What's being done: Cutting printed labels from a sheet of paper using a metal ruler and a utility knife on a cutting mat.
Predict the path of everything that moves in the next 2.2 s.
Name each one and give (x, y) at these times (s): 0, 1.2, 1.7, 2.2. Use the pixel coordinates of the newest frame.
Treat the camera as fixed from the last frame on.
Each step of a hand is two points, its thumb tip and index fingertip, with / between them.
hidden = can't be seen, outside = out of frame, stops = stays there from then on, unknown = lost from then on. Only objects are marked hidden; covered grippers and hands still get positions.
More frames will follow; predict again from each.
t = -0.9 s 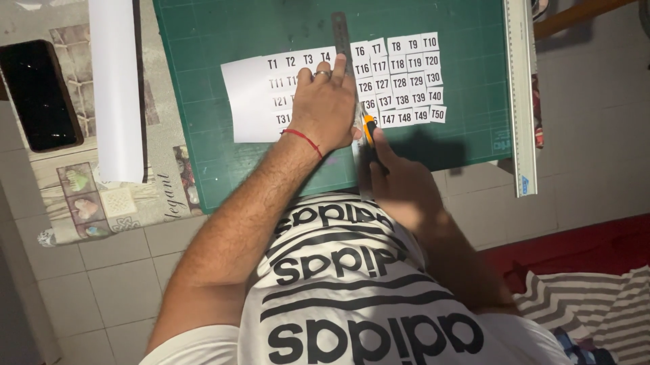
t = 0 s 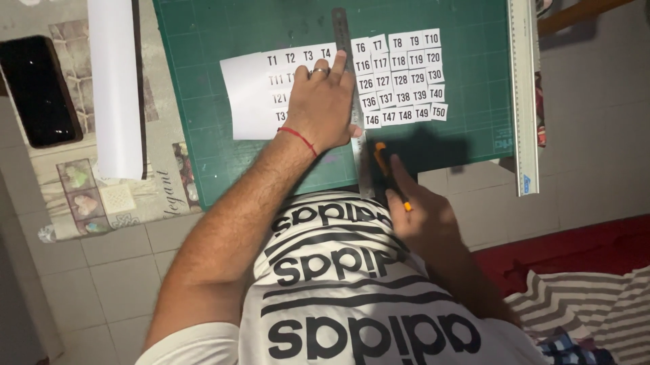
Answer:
metal ruler: (353, 103) (332, 109) stops
orange and black utility knife: (390, 172) (370, 168) stops
left hand: (361, 133)/(346, 77) (334, 126)/(326, 65) stops
right hand: (391, 190)/(394, 169) (354, 190)/(366, 185) stops

